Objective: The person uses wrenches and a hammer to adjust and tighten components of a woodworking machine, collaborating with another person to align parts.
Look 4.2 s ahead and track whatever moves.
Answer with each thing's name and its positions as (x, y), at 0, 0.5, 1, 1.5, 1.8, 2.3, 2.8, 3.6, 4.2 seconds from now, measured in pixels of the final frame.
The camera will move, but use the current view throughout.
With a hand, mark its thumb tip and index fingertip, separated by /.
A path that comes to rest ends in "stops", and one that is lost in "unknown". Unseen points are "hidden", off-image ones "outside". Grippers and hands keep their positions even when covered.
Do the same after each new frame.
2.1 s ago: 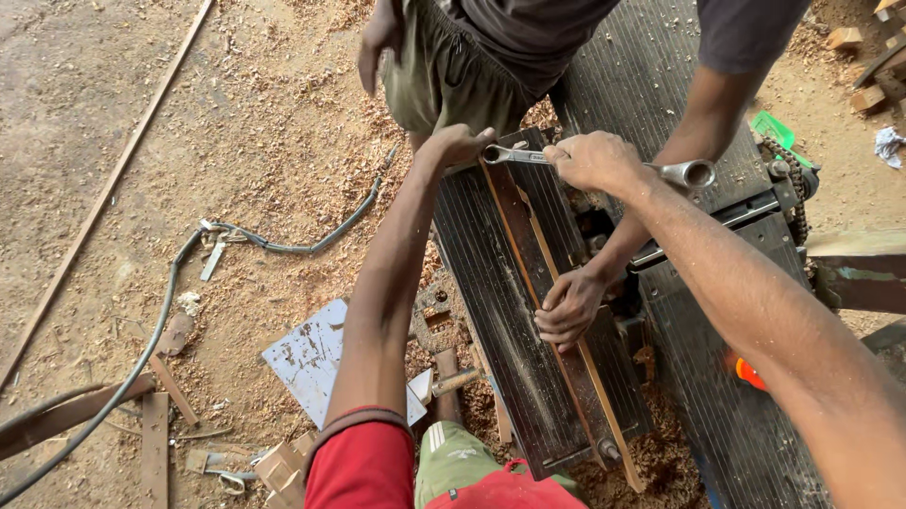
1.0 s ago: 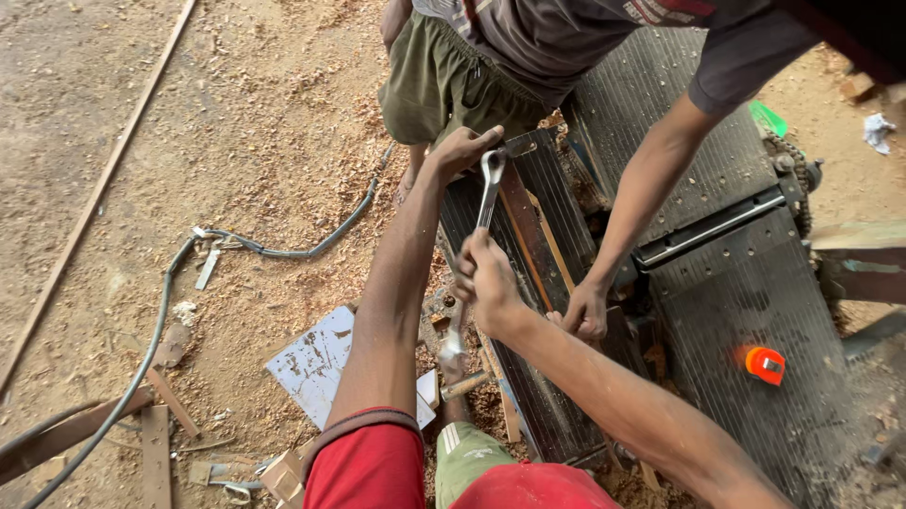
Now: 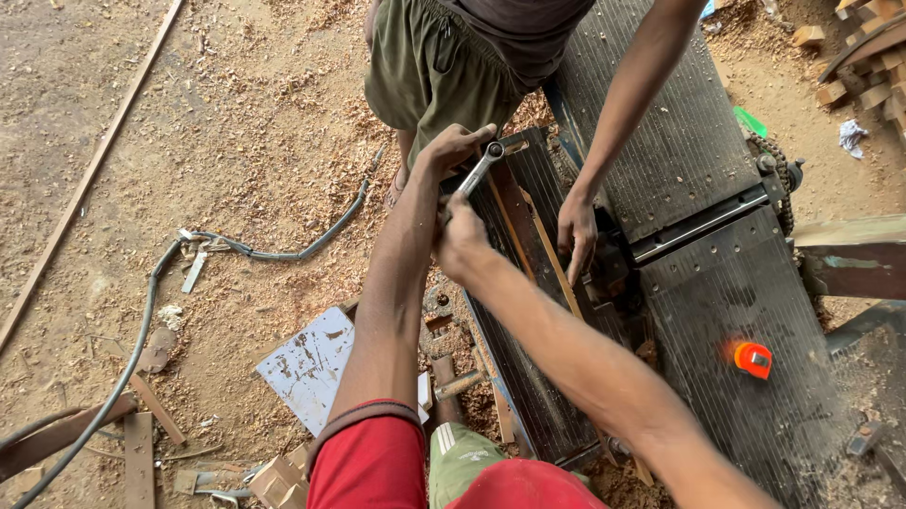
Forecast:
silver double-ended ring wrench: (456, 209) (557, 213) (598, 152) (452, 208) (526, 229) (611, 152) (552, 211) (573, 200) (571, 196)
right hand: (465, 197)/(444, 209) (553, 215)/(546, 229) (566, 150)/(576, 170) (455, 195)/(434, 204) (515, 233)/(510, 231) (570, 152)/(582, 170) (543, 194)/(546, 222) (549, 176)/(557, 211) (546, 179)/(560, 202)

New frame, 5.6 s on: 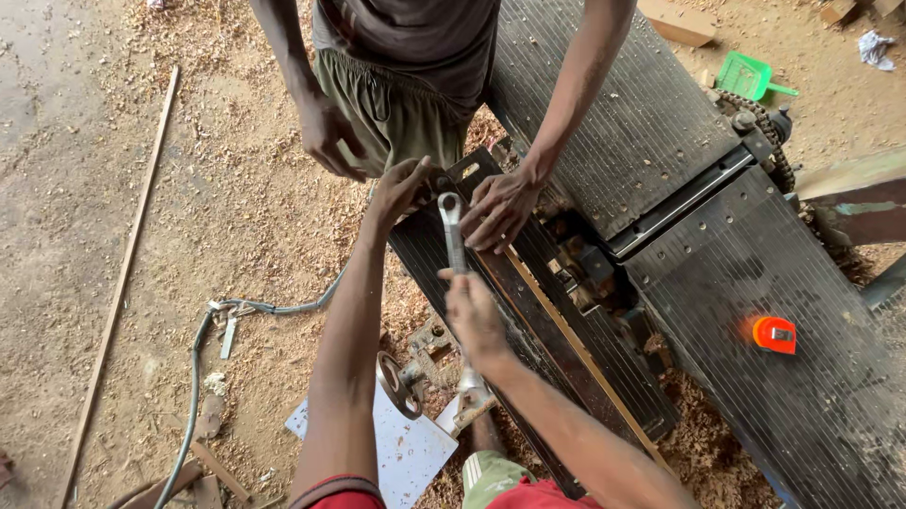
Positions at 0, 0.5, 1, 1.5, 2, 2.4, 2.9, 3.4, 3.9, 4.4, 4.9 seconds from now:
silver double-ended ring wrench: (462, 294) (532, 215) (529, 217) (536, 209) (533, 205) (533, 207) (539, 209) (551, 191) (545, 136) (531, 208) (519, 225)
left hand: (425, 164)/(434, 178) (432, 165)/(432, 194) (431, 168)/(427, 196) (430, 168)/(423, 197) (426, 170)/(419, 197) (426, 170)/(420, 194) (427, 169)/(421, 193) (431, 162)/(426, 192) (428, 162)/(428, 188) (440, 150)/(443, 170) (455, 159)/(451, 174)
right hand: (456, 278)/(439, 277) (517, 193)/(505, 174) (515, 195)/(501, 175) (520, 198)/(510, 174) (515, 193)/(504, 172) (517, 197)/(505, 174) (521, 197)/(512, 177) (519, 174)/(515, 185) (513, 149)/(520, 160) (507, 196)/(511, 209) (479, 225)/(465, 249)

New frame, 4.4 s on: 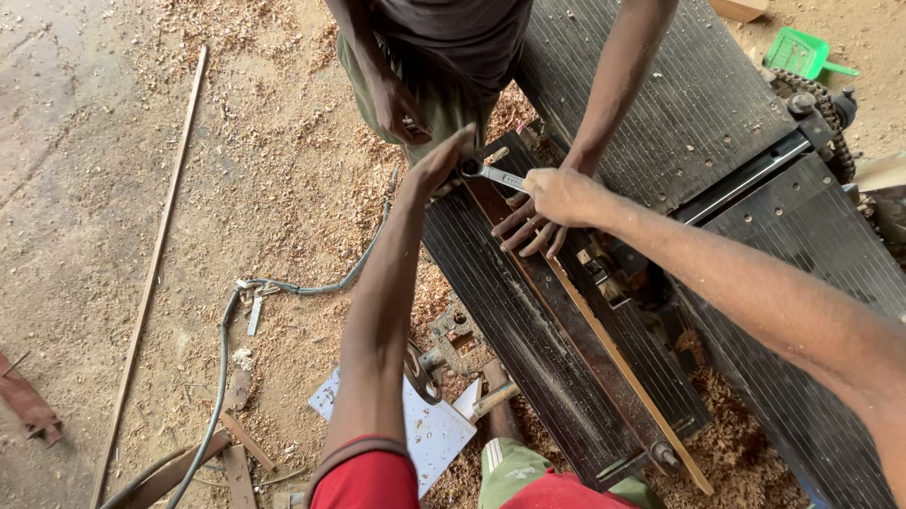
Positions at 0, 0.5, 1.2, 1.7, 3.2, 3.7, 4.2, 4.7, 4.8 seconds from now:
silver double-ended ring wrench: (563, 198) (550, 218) (468, 262) (540, 214) (543, 100) (569, 161) (562, 196) (550, 212) (540, 216)
left hand: (466, 133)/(470, 153) (483, 142)/(478, 157) (481, 139)/(472, 164) (473, 129)/(474, 162) (461, 154)/(456, 177) (468, 159)/(455, 176) (465, 157)/(453, 173) (467, 156)/(456, 171) (466, 158)/(459, 168)
right hand: (538, 185)/(541, 198) (506, 216)/(490, 242) (468, 229)/(458, 246) (530, 188)/(531, 226) (516, 120)/(540, 127) (515, 155)/(539, 171) (514, 172)/(536, 196) (511, 186)/(525, 214) (508, 189)/(523, 214)

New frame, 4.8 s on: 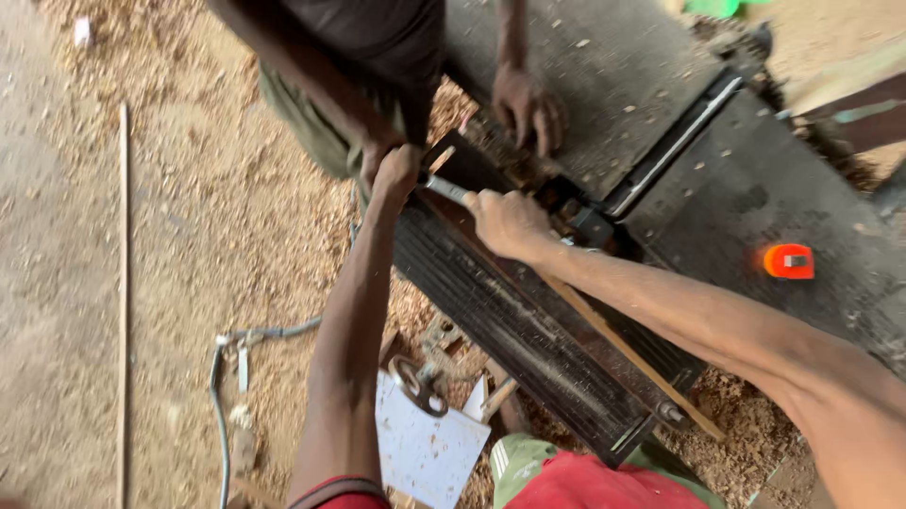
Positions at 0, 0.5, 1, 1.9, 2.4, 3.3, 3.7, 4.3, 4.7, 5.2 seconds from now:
silver double-ended ring wrench: (504, 216) (521, 229) (782, 375) (874, 354) outside stops
thin wooden strip: (596, 322) (596, 322) (596, 322) (571, 360) (556, 350) (562, 354) (549, 339) (543, 335) (562, 352) (549, 332)
left hand: (422, 170)/(418, 181) (383, 147)/(381, 152) (507, 245)/(476, 212) (612, 373)/(572, 362) (573, 367)/(546, 344) (602, 380)/(560, 359) (561, 339)/(524, 319) (558, 329)/(512, 308) (588, 361)/(547, 339) (568, 337)/(532, 309)
right hand: (469, 196)/(488, 218) (473, 196)/(501, 223) (725, 348)/(722, 342) (827, 335)/(843, 339) (664, 427)/(657, 394) (655, 435)/(647, 432) (639, 423)/(643, 424) (628, 413)/(637, 414) (656, 439)/(662, 442) (645, 417)/(633, 408)

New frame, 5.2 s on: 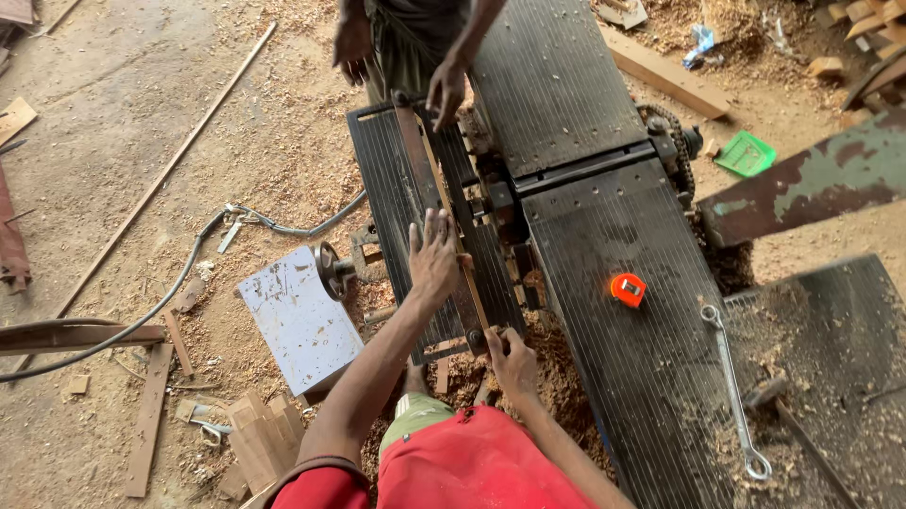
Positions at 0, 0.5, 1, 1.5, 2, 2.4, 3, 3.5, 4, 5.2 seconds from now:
silver double-ended ring wrench: (733, 390) (733, 390) (733, 390) (733, 390) (733, 390) (733, 390) (733, 390) (733, 390) (739, 432) (477, 451)
thin wooden strip: (462, 262) (491, 368) (509, 378) (484, 338) (484, 322) (478, 295) (477, 295) (483, 301) (478, 290) (478, 290)
left hand: (466, 252)/(446, 215) (501, 346)/(480, 334) (501, 349)/(485, 316) (481, 316)/(466, 276) (486, 312)/(463, 256) (474, 279)/(453, 228) (479, 306)/(464, 254) (479, 310)/(493, 296) (480, 287)/(482, 282) (476, 287)/(476, 282)
right hand: (492, 335)/(496, 348) (536, 482)/(535, 485) (545, 491)/(538, 490) (523, 444)/(521, 470) (518, 452)/(516, 439) (513, 410)/(510, 402) (510, 417)/(507, 414) (727, 457)/(771, 472) (724, 438)/(719, 440) (468, 460)/(475, 472)

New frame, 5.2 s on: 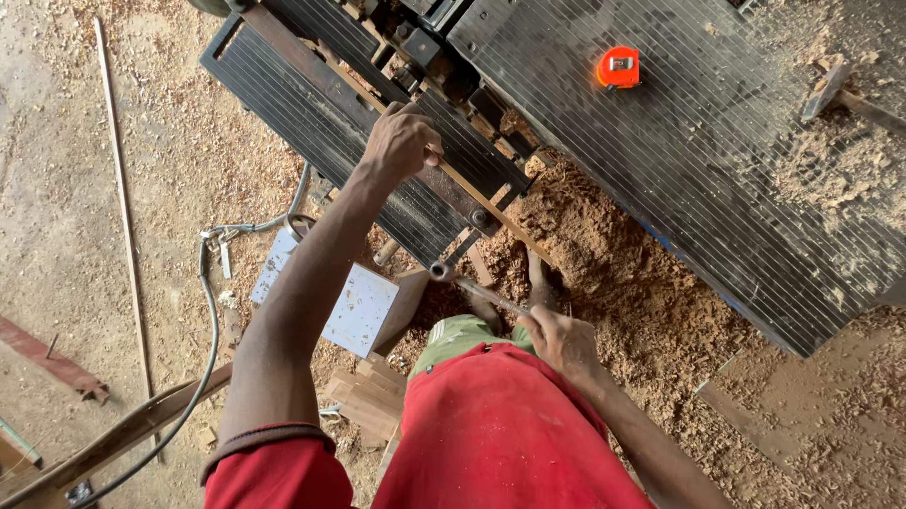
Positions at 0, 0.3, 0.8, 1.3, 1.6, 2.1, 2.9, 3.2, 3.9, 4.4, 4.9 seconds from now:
silver double-ended ring wrench: (518, 308) (519, 305) (506, 293) (520, 308) (496, 287) (482, 300) (474, 302) (486, 287) (510, 297) (776, 210) (793, 162)
thin wooden strip: (440, 163) (442, 163) (436, 162) (439, 162) (436, 159) (437, 161) (445, 159) (443, 159) (436, 150) (428, 142) (435, 140)
left hand: (437, 160)/(434, 155) (439, 160)/(437, 154) (436, 164)/(434, 155) (440, 163)/(438, 154) (439, 162)/(438, 152) (437, 162)/(435, 154) (447, 155)/(440, 153) (443, 156)/(438, 149) (441, 153)/(439, 147) (457, 150)/(428, 134) (429, 137)/(423, 134)
right hand: (524, 320)/(537, 326) (526, 316)/(539, 321) (510, 304)/(522, 299) (528, 319)/(535, 319) (506, 296)/(509, 296) (483, 298)/(491, 307) (473, 309)/(482, 287) (490, 301)/(506, 276) (516, 307)/(528, 312) (758, 209)/(775, 231) (850, 134)/(892, 115)

